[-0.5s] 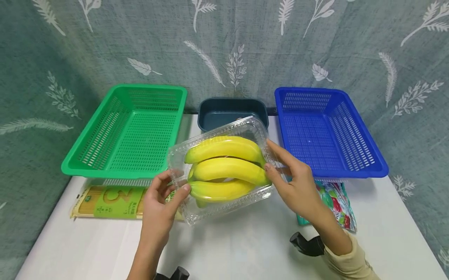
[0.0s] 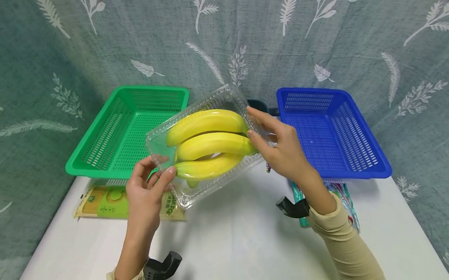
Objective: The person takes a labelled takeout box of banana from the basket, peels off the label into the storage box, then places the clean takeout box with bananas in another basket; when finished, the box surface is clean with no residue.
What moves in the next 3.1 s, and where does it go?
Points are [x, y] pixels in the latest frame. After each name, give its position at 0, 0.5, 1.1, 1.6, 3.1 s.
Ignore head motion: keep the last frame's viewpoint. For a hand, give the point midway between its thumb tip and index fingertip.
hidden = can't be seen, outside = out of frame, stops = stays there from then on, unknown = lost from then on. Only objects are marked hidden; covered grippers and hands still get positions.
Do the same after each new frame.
clear plastic takeout box of bananas: [206, 145] [176, 132] [143, 126] [132, 122] [130, 125]
left hand: [163, 164] [137, 156] [102, 151] [97, 146] [101, 135]
right hand: [242, 122] [205, 100] [166, 90] [153, 87] [151, 98]

